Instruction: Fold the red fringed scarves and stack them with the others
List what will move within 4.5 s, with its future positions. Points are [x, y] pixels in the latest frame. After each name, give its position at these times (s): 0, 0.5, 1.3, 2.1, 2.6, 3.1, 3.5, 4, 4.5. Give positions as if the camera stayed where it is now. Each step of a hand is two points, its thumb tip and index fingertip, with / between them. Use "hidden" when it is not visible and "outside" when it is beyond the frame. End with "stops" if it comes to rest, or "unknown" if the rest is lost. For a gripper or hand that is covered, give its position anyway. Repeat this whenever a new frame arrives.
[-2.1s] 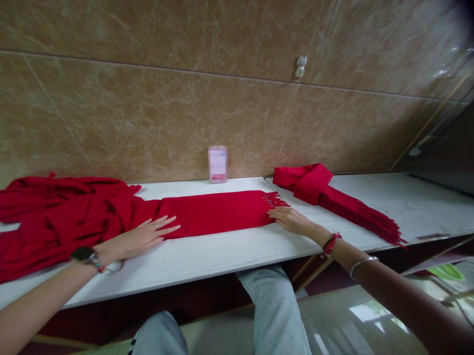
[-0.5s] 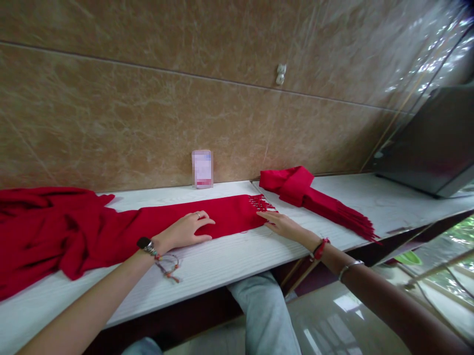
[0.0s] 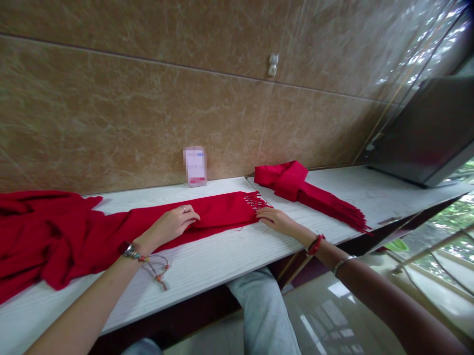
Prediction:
left hand: [194, 221]/[201, 224] [197, 236]/[207, 224] [226, 212]/[226, 202] [220, 216]/[221, 206] unknown
right hand: [261, 220]/[255, 219] [264, 220]/[258, 221] [256, 197]/[255, 200] [248, 194]/[243, 194] [243, 198]/[239, 200] [243, 196]/[240, 197] [254, 194]/[251, 195] [261, 198]/[259, 200] [252, 198]/[250, 200]

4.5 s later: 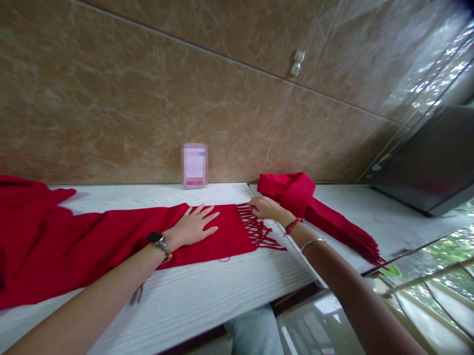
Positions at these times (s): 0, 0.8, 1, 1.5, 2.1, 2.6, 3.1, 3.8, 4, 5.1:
right hand: [255, 210]/[251, 212] [266, 215]/[261, 217] [249, 221]/[243, 223] [261, 224]/[255, 227] [259, 225]/[253, 227] [265, 220]/[259, 221] [251, 226]/[246, 227] [260, 235]/[254, 238] [281, 232]/[279, 236] [288, 241]/[285, 247]

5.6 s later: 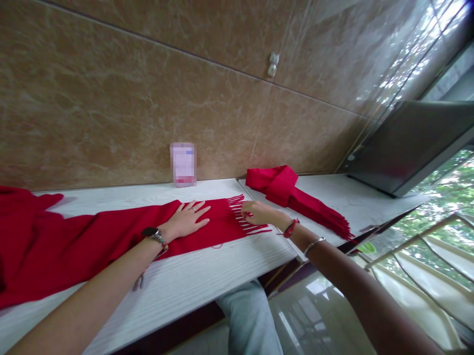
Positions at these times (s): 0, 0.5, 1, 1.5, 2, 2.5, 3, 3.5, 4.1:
right hand: [248, 216]/[245, 219] [239, 216]/[236, 217] [246, 216]/[241, 219] [241, 217]/[237, 218] [231, 203]/[227, 206] [236, 200]/[232, 200] [235, 204]/[231, 206] [234, 200]/[232, 200] [233, 198]/[231, 189]

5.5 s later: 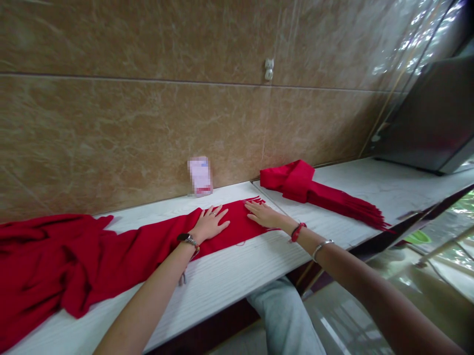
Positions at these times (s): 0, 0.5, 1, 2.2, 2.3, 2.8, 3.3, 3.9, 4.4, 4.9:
long red fringed scarf: [180, 235] [181, 233] [181, 234] [182, 233] [181, 232] [181, 233] [187, 231] stops
right hand: [249, 216]/[244, 208] [257, 215]/[250, 204] [267, 215]/[262, 212] [248, 222]/[240, 213] [256, 223]/[248, 217] [241, 210]/[237, 203] [257, 229]/[250, 226] [261, 229]/[250, 230] [254, 226]/[248, 218] [253, 217]/[252, 220]

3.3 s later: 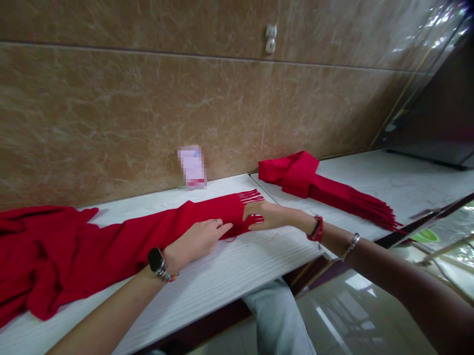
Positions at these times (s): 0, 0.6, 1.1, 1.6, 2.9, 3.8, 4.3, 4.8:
left hand: [215, 236]/[233, 226] [215, 241]/[228, 236] [220, 234]/[227, 227] [219, 227]/[221, 227] [220, 239]/[229, 237] [235, 250]/[240, 235] stops
right hand: [249, 227]/[241, 223] [254, 226]/[242, 227] [247, 223]/[240, 214] [246, 213]/[244, 216] [259, 228]/[254, 236] [252, 219]/[239, 210] [238, 206]/[227, 201] [237, 198]/[228, 191]

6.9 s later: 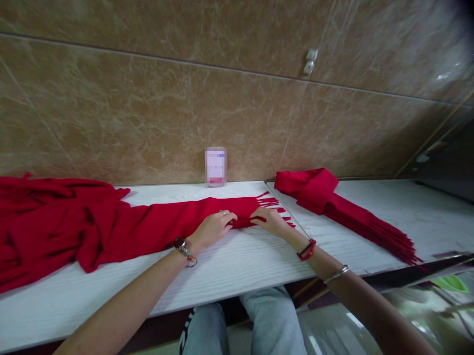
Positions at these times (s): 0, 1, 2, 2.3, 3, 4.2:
left hand: [232, 224]/[237, 222] [216, 225]/[219, 223] [209, 227]/[210, 227] [208, 226]/[209, 224] [204, 223]/[207, 222] [192, 247]/[203, 242]
right hand: [252, 220]/[249, 220] [233, 221]/[232, 222] [221, 230]/[217, 223] [223, 220]/[221, 223] [220, 218]/[219, 222] [219, 240]/[215, 242]

